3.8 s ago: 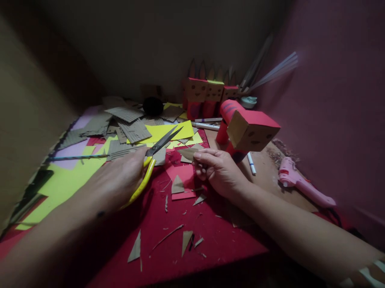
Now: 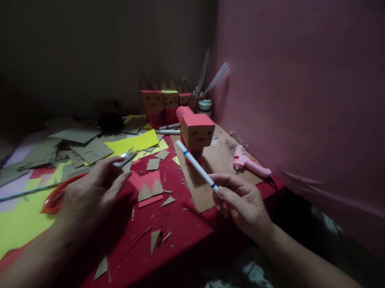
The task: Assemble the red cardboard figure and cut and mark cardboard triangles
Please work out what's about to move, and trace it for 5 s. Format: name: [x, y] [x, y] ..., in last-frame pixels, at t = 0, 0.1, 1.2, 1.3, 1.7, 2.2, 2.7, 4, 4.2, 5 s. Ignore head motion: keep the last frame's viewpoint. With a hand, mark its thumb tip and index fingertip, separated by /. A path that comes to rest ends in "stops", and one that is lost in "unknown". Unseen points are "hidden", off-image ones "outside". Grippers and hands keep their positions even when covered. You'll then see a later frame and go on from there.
white marker with blue band: [199, 168] [186, 176] [174, 187] [175, 189] [164, 197] [156, 179] [160, 172] stops
right hand: [216, 189]/[209, 179] [209, 191]/[200, 186] [169, 184]/[167, 189] [165, 186]/[164, 196] [173, 185]/[172, 207] [187, 157]/[184, 163] [156, 178]/[158, 178] [157, 182]/[162, 184] stops

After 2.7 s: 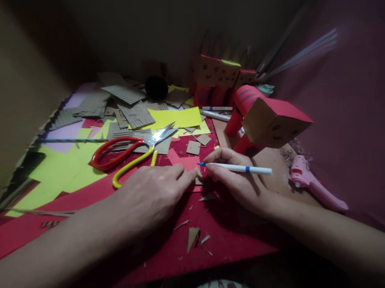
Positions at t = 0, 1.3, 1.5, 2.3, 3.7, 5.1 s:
left hand: [181, 187]/[191, 186] [175, 198]/[196, 178] stops
right hand: [206, 166]/[208, 166] [201, 169]/[206, 173] [201, 169]/[207, 173] [202, 169]/[208, 172] [201, 169]/[208, 174] [204, 172]/[211, 175]

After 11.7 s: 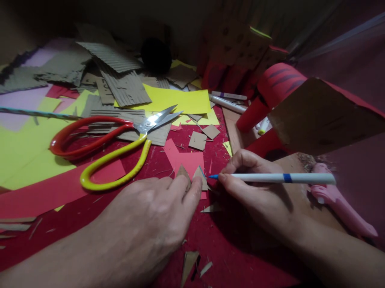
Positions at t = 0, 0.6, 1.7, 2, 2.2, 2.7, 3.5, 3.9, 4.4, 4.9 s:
white marker with blue band: [273, 178] [261, 181] [265, 180] [263, 179] [266, 180] [268, 179] [266, 181] stops
left hand: [177, 212]/[200, 180] [174, 203]/[201, 179] [174, 203]/[199, 179] [172, 204]/[199, 178] [174, 205]/[198, 179] [175, 205]/[199, 177] [172, 202]/[199, 180] [175, 207]/[199, 178] [176, 205]/[199, 177] [182, 213]/[200, 176]
right hand: [219, 178]/[230, 185] [213, 178]/[222, 185] [216, 182]/[223, 187] [214, 177]/[221, 182] [217, 182]/[224, 187] [219, 184]/[229, 190] [218, 192]/[226, 196] [221, 188]/[226, 193] [221, 187]/[226, 191] [218, 186]/[226, 191]

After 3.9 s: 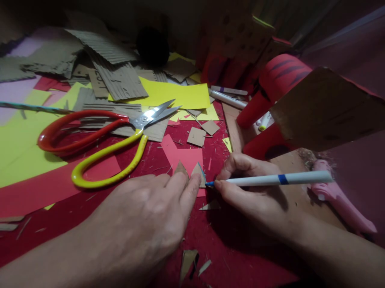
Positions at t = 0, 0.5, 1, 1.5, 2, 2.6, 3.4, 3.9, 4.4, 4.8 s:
left hand: [173, 205]/[197, 175] [174, 203]/[198, 174] [180, 211]/[199, 173] [175, 206]/[199, 174] [174, 205]/[198, 173] [174, 205]/[199, 175] [179, 214]/[198, 176] [182, 218]/[198, 175] [174, 201]/[197, 176] [181, 215]/[199, 175]
right hand: [220, 185]/[226, 190] [220, 184]/[226, 189] [218, 183]/[225, 188] [218, 187]/[224, 191] [218, 186]/[225, 190] [217, 186]/[224, 190] [215, 179]/[225, 183] [215, 178]/[222, 183] [218, 184]/[224, 190] [213, 173]/[224, 180]

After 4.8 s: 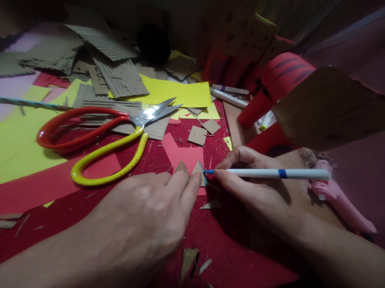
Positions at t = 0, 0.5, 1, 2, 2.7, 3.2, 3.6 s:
white marker with blue band: [267, 173] [263, 174] [267, 176] [273, 173] [268, 173] [264, 173] [257, 169]
left hand: [181, 214]/[200, 174] [177, 207]/[200, 174] [180, 207]/[200, 173] [174, 198]/[199, 174] [172, 201]/[200, 175] [186, 219]/[200, 174] [180, 212]/[201, 174]
right hand: [214, 172]/[225, 179] [211, 172]/[221, 178] [215, 178]/[223, 181] [218, 176]/[228, 182] [216, 176]/[228, 182] [210, 167]/[221, 175] [208, 164]/[215, 168]

